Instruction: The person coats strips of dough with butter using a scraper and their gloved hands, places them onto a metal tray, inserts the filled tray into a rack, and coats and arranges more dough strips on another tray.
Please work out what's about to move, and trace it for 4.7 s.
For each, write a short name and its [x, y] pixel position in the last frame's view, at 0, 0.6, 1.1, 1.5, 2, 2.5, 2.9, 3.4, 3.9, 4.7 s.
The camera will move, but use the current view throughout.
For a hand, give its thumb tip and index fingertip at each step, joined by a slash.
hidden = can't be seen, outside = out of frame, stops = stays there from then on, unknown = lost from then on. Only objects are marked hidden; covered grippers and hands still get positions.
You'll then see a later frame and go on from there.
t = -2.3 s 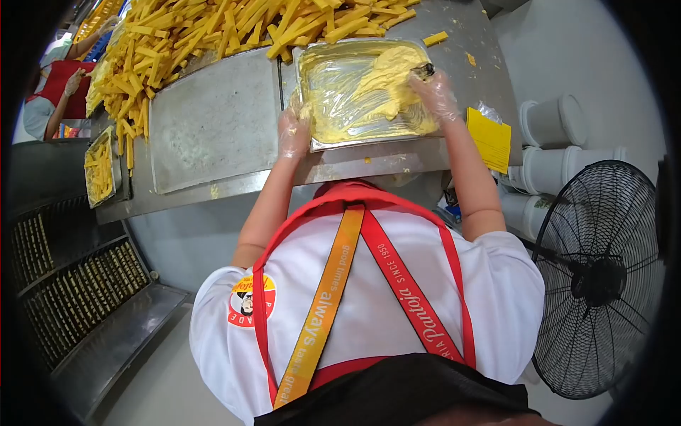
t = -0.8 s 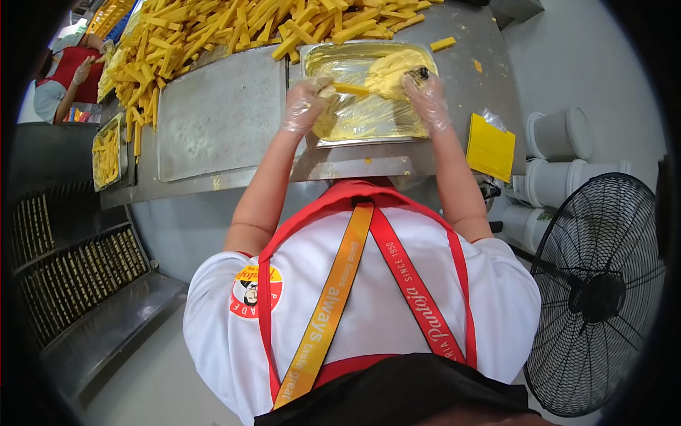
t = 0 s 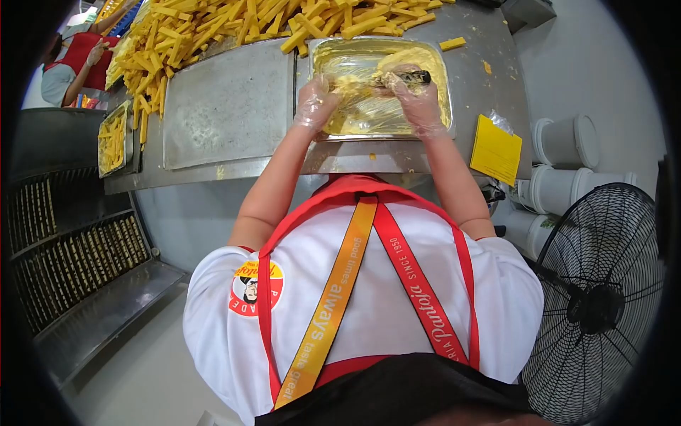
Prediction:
black-handled scraper: [406, 78] [412, 66] [406, 65] [414, 75] [413, 58] [410, 61] [418, 64] [416, 63] [417, 72] [414, 44]
yellow dough strip: [354, 86] [357, 84] [347, 94] [162, 98] stops
yellow dough strip: hidden hidden hidden hidden [289, 38] [295, 37] [343, 67] [357, 82] [356, 79] [358, 86]
left hand: [340, 93]/[334, 77] [338, 97]/[341, 88] [321, 104]/[324, 96] [167, 112]/[162, 114] [195, 85]/[181, 79] [288, 50]/[283, 42] [324, 75]/[324, 58] [345, 84]/[343, 62] [343, 88]/[337, 81] [337, 93]/[343, 88]
right hand: [393, 79]/[394, 73] [400, 70]/[399, 68] [394, 72]/[395, 69] [400, 75]/[403, 72] [393, 69]/[398, 65] [396, 70]/[402, 61] [411, 66]/[414, 56] [401, 65]/[399, 60] [400, 74]/[402, 68] [396, 52]/[398, 53]

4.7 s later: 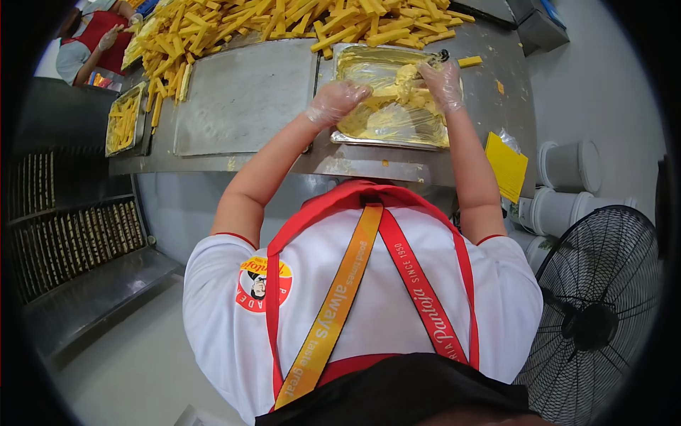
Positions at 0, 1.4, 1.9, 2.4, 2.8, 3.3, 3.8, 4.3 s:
black-handled scraper: [436, 59] [435, 73] [466, 78] [413, 88] [434, 80] [434, 82] [426, 87] [420, 87]
yellow dough strip: [381, 93] [193, 78] stops
yellow dough strip: hidden [329, 38] [316, 28] [379, 86] [375, 86] [372, 89] [367, 89] [284, 58]
left hand: [359, 97]/[366, 93] [308, 52]/[300, 41] [302, 47]/[301, 39] [372, 85]/[372, 66] [370, 90]/[364, 71] [363, 93]/[356, 75] [353, 90]/[350, 88] [277, 80]/[271, 75]
right hand: [419, 64]/[421, 65] [414, 79]/[420, 75] [448, 77]/[453, 75] [403, 86]/[406, 77] [418, 78]/[419, 76] [420, 80]/[420, 76] [410, 85]/[416, 80] [402, 86]/[404, 82]

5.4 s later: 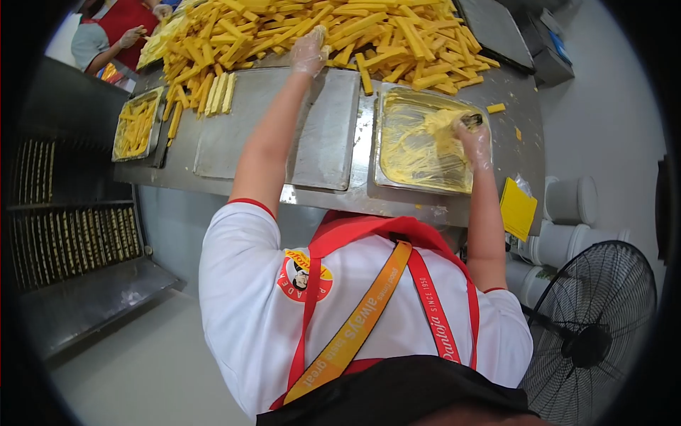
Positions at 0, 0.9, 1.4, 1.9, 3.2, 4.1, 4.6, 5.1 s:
black-handled scraper: [469, 121] [467, 134] [482, 140] [477, 145] [480, 139] [452, 140] [467, 129] [484, 124]
yellow dough strip: [322, 34] [425, 134] [423, 136] [423, 137] [240, 91] stops
yellow dough strip: hidden hidden hidden hidden hidden [370, 73] [374, 79] [357, 82]
left hand: [325, 49]/[320, 34] [413, 135]/[415, 118] [409, 137]/[410, 122] [415, 141]/[411, 133] [238, 106]/[234, 108] [373, 89]/[368, 78] [377, 90]/[368, 90] [342, 93]/[340, 82]
right hand: [452, 125]/[453, 122] [457, 134]/[460, 127] [469, 137]/[469, 131] [464, 141]/[466, 136] [467, 135]/[471, 132] [442, 140]/[447, 132] [458, 134]/[462, 130] [472, 127]/[476, 121]

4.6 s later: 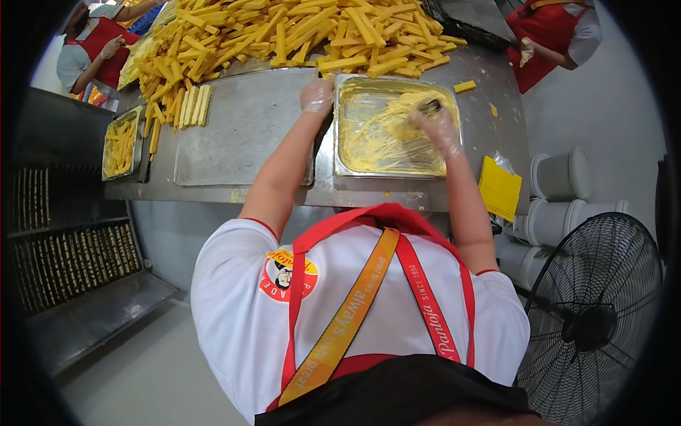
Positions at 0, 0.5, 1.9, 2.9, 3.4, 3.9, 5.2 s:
black-handled scraper: [428, 109] [446, 101] [442, 122] [447, 114] [439, 107] [442, 121] [409, 117]
yellow dough strip: [332, 72] [305, 78] [389, 123] [388, 128] [389, 122] [216, 101] [212, 103]
left hand: [335, 83]/[328, 84] [291, 91]/[288, 81] [375, 132]/[374, 112] [374, 134]/[375, 128] [366, 137]/[372, 131] [220, 118]/[215, 121] [279, 60]/[272, 54]
right hand: [418, 115]/[422, 111] [432, 106]/[437, 100] [429, 123]/[429, 117] [432, 115]/[433, 111] [425, 109]/[427, 102] [427, 120]/[432, 115] [405, 118]/[409, 108]

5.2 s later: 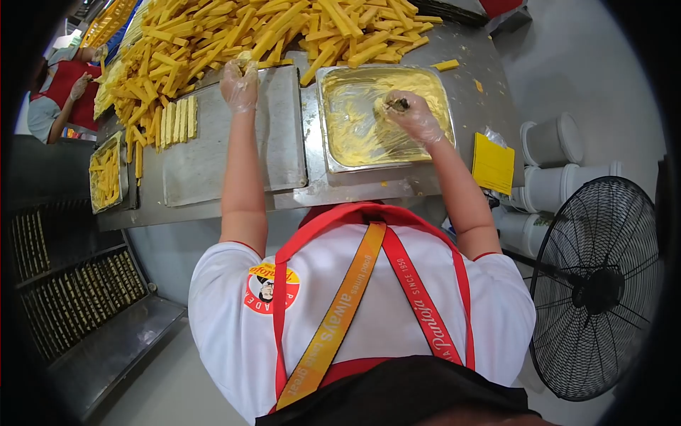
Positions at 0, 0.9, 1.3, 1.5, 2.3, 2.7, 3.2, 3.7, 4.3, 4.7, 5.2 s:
black-handled scraper: [397, 104] [436, 90] [436, 99] [431, 106] [434, 81] [442, 94] [422, 99] [425, 88] [421, 88] [427, 100] [422, 107]
yellow dough strip: [259, 50] [380, 100] [381, 105] [377, 109] [386, 103] [236, 91] [201, 112] stops
yellow dough strip: hidden hidden hidden hidden hidden hidden hidden hidden [301, 54] [373, 95] [383, 103]
left hand: [254, 63]/[247, 58] [367, 109]/[362, 76] [371, 110]/[363, 101] [368, 113]/[358, 103] [363, 118]/[370, 106] [238, 118]/[230, 120] [203, 131]/[196, 135] [247, 108]/[231, 103] [304, 72]/[293, 67] [364, 99]/[357, 94] [373, 109]/[367, 83]
right hand: [393, 106]/[395, 95] [422, 94]/[423, 88] [419, 100]/[420, 91] [415, 106]/[415, 98] [422, 84]/[419, 81] [427, 93]/[430, 92] [411, 104]/[415, 96] [410, 93]/[415, 89] [413, 97]/[414, 91] [425, 100]/[427, 92] [413, 111]/[414, 100]

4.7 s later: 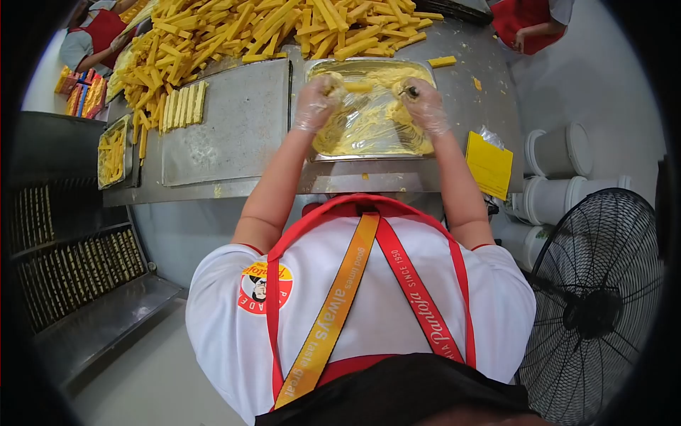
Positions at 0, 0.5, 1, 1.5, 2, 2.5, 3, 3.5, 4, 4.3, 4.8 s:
black-handled scraper: [410, 93] [400, 98] [418, 83] [417, 88] [414, 81] [407, 74] [358, 92] [366, 94] [399, 74] [383, 90] [393, 78]
yellow dough strip: [351, 86] [366, 95] [362, 98] [358, 102] [361, 104] [362, 96] [212, 95] [207, 102] stops
left hand: [341, 89]/[335, 85] [356, 101]/[351, 75] [352, 104]/[345, 81] [351, 108]/[341, 101] [352, 116]/[344, 107] [345, 116]/[346, 106] [221, 114]/[210, 115] [210, 119]/[200, 120] [241, 66]/[236, 56] [251, 60]/[251, 55] [330, 26]/[322, 31]
right hand: [408, 92]/[411, 84] [390, 102]/[392, 90] [403, 86]/[404, 82] [403, 90]/[404, 85] [398, 84]/[400, 81] [395, 78]/[393, 77] [346, 101]/[350, 95] [360, 94]/[362, 86] [380, 81]/[386, 78] [374, 94]/[379, 88] [383, 84]/[390, 78]

